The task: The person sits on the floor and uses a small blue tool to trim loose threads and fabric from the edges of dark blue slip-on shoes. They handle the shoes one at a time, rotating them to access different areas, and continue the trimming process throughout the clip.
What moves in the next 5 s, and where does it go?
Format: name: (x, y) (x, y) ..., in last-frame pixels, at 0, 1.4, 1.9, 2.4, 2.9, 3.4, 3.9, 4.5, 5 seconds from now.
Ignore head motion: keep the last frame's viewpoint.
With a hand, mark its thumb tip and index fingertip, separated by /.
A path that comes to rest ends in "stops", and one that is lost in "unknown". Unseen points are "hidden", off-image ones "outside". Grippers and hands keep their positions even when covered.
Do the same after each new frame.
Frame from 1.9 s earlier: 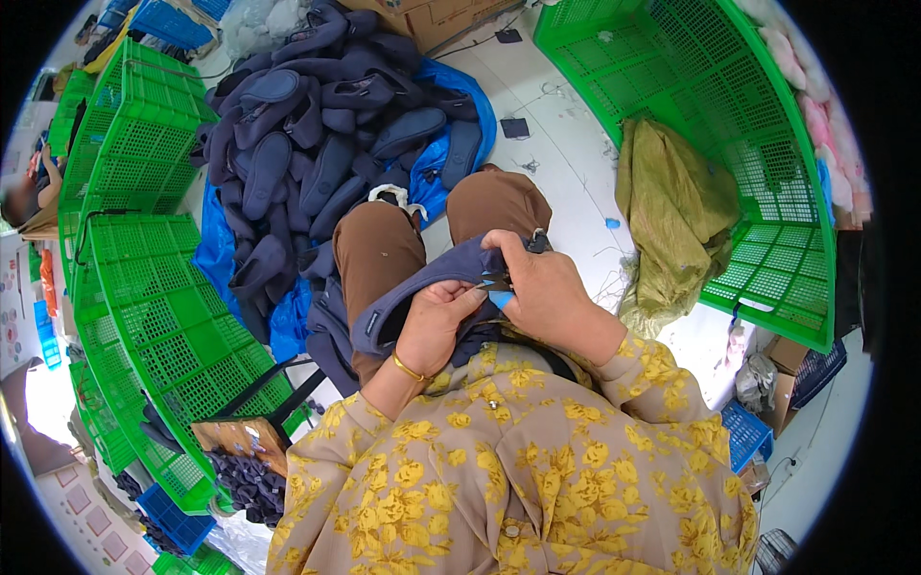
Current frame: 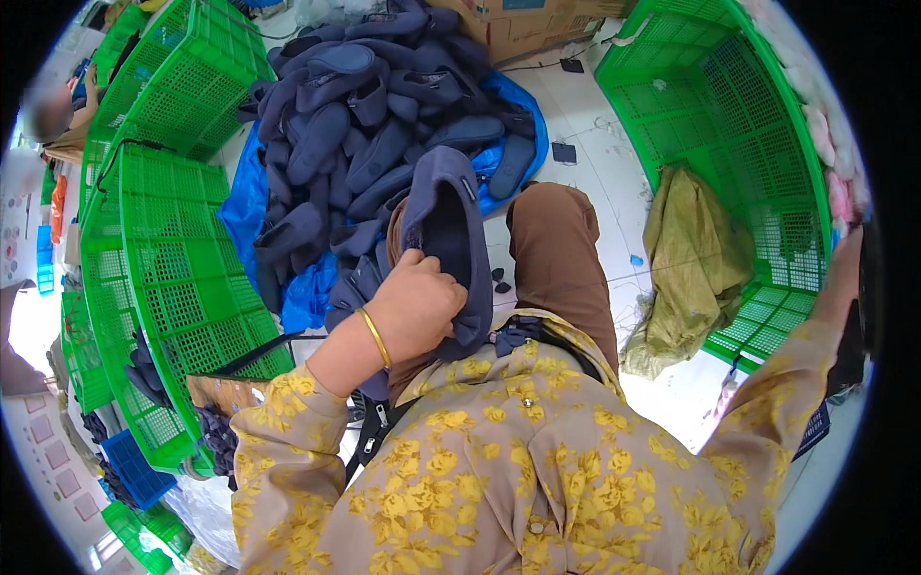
navy slip-on shoe with bow: (443, 244) (460, 248) stops
small dark thread snips: hidden (494, 313) (490, 315) (487, 317) (483, 320) (473, 322) (486, 300) (497, 319) (489, 317)
right hand: (844, 195)/(840, 193) (501, 320)/(473, 318) (493, 318)/(467, 317) (488, 320)/(464, 317) (481, 324)/(466, 318) (474, 337)/(452, 314) (460, 314)/(455, 312) (501, 331)/(475, 318) (494, 328)/(478, 321)

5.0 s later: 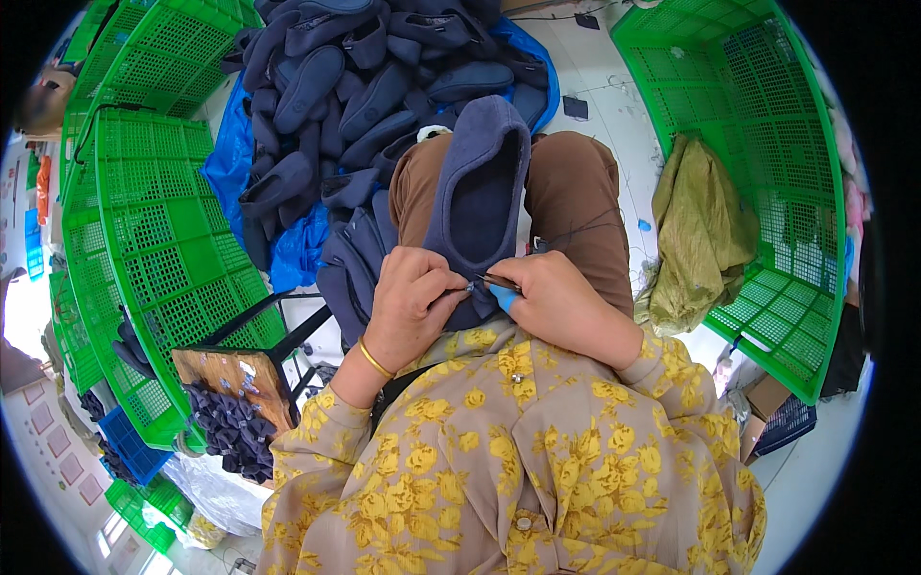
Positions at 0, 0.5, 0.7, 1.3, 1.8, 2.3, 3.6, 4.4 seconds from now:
small dark thread snips: (507, 282) (503, 278) (501, 282) (482, 282) (520, 210) (514, 286) (487, 289) (487, 302)
right hand: (512, 295)/(495, 285) (511, 287)/(487, 274) (506, 284)/(482, 274) (482, 286)/(457, 271) (476, 220)/(472, 218) (510, 297)/(488, 284) (498, 298)/(492, 290) (499, 311)/(494, 292)

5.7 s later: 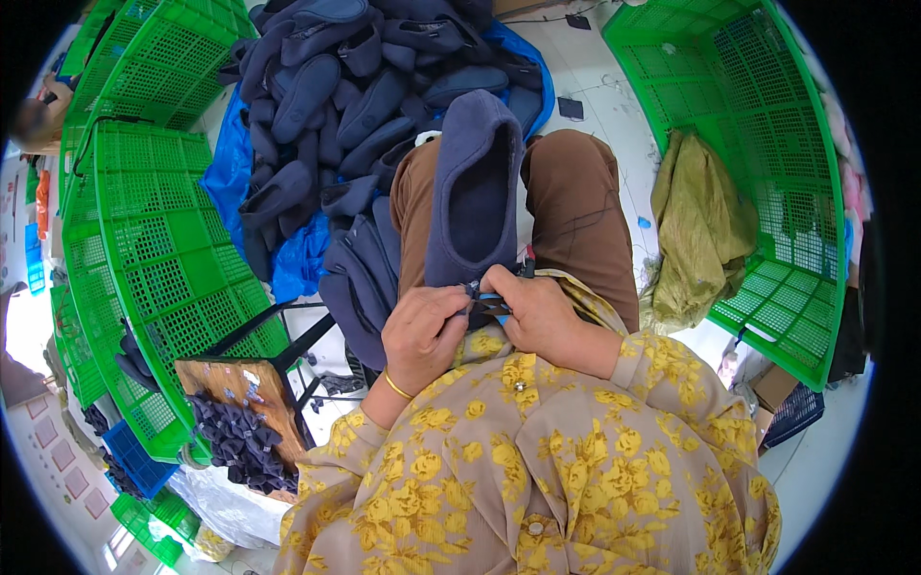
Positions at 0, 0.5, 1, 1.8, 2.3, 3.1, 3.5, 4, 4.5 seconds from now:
navy slip-on shoe with bow: (475, 201) (480, 200) (483, 197) (482, 197) (497, 262) (498, 263) (500, 255) (506, 251) (519, 251)
small dark thread snips: (494, 303) (497, 283) (493, 236) (532, 255) (486, 312) (523, 285) (545, 259) (585, 247) (645, 265)
left hand: (460, 312)/(463, 298) (461, 315)/(469, 302) (463, 318)/(471, 309) (444, 258)/(461, 241) (460, 286)/(460, 283) (309, 92)/(295, 128) (332, 209)/(310, 226) (368, 165)/(359, 160) (517, 189)/(507, 198)
right hand: (504, 311)/(491, 286) (482, 302)/(467, 278) (474, 281)/(450, 263) (495, 269)/(492, 263) (512, 334)/(483, 286) (541, 292)/(534, 273) (549, 273)/(542, 253) (564, 258)/(566, 242) (618, 259)/(617, 255)

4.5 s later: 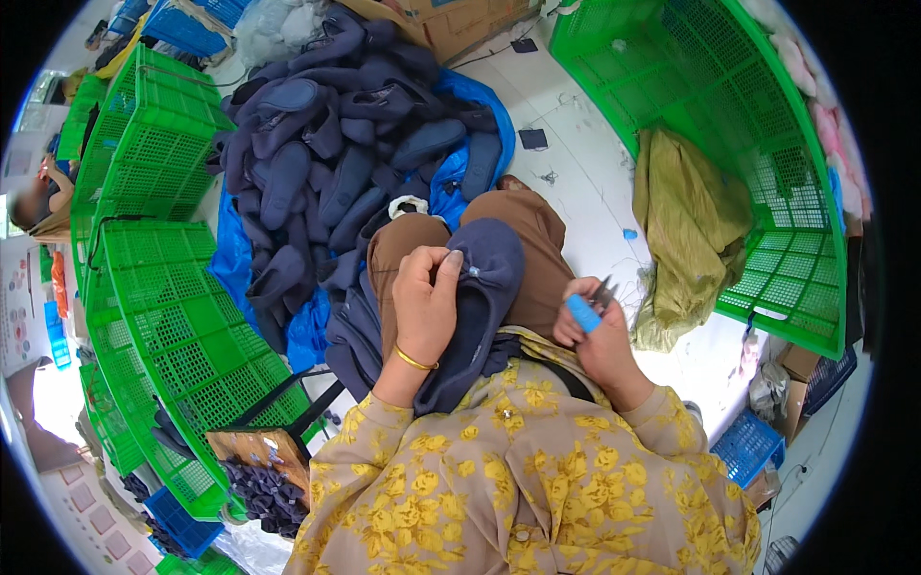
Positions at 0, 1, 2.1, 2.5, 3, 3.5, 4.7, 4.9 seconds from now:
small dark thread snips: (599, 298) (543, 282) (532, 251) (520, 262) (516, 265) (515, 265) (636, 313) (664, 322)
left hand: (456, 257)/(451, 267) (480, 253)/(465, 270) (443, 273)/(448, 274) (288, 266)/(290, 246) (306, 267)/(299, 253) (311, 256)/(307, 250) (450, 251)/(442, 273) (471, 262)/(461, 277)
right hand: (570, 299)/(569, 294) (510, 301)/(519, 267) (501, 257)/(504, 261) (495, 262)/(504, 262) (494, 266)/(501, 259) (496, 266)/(501, 261) (617, 307)/(623, 318) (647, 318)/(653, 329)

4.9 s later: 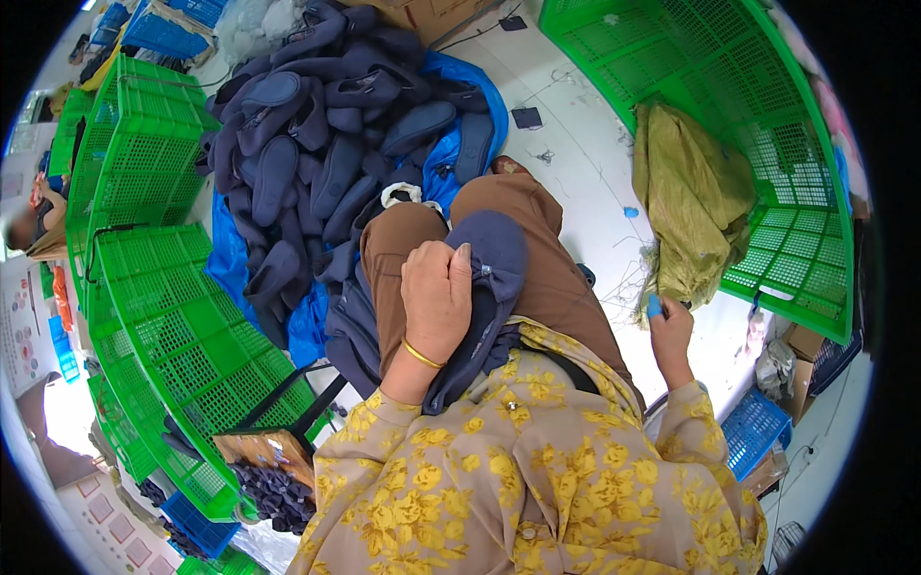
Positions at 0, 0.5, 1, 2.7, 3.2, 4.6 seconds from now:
navy slip-on shoe with bow: (475, 308) (473, 306) (468, 308) (455, 315) (448, 316) (447, 316)
small dark thread snips: (669, 306) (675, 314) (543, 269) (498, 262) stops
left hand: (466, 252)/(456, 268) (459, 253)/(450, 270) (468, 246)/(456, 266) (393, 227)/(395, 258) (310, 240)/(326, 267) (354, 251)/(326, 226)
right hand: (652, 302)/(658, 314) (661, 309)/(668, 315) (505, 287)/(516, 246) (501, 273)/(491, 258) (495, 269)/(493, 260) (492, 269)/(488, 264)

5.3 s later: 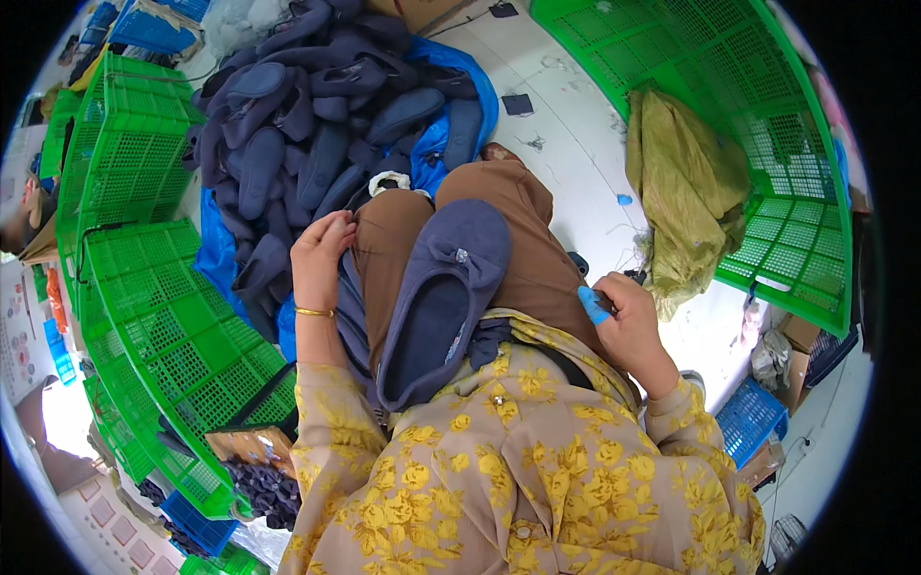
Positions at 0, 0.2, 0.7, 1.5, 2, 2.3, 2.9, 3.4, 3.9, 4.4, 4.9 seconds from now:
navy slip-on shoe with bow: (442, 303) (442, 303) (463, 304) (459, 300) (455, 303) (464, 303) (471, 308) (473, 300) (466, 307) (460, 309) (473, 306)
small dark thread snips: (610, 296) (604, 299) (605, 283) (734, 293) (542, 291) (592, 257) (623, 278) (534, 264) (534, 258) (533, 250) (543, 259)
left hand: (343, 224)/(342, 211) (321, 217)/(327, 207) (484, 238)/(465, 189) (416, 231)/(414, 212) (454, 241)/(442, 245) (464, 247)/(453, 248) (454, 248)/(450, 254) (473, 290)/(488, 272) (470, 265)/(467, 250) (455, 238)/(457, 229) (475, 251)/(469, 237)
right hand: (587, 298)/(594, 299) (576, 299)/(589, 304) (578, 273)/(590, 295) (730, 295)/(731, 289) (513, 313)/(523, 307) (527, 256)/(559, 274) (591, 292)/(622, 302) (501, 290)/(497, 242) (507, 270)/(508, 256) (510, 260)/(506, 245) (515, 263)/(515, 251)

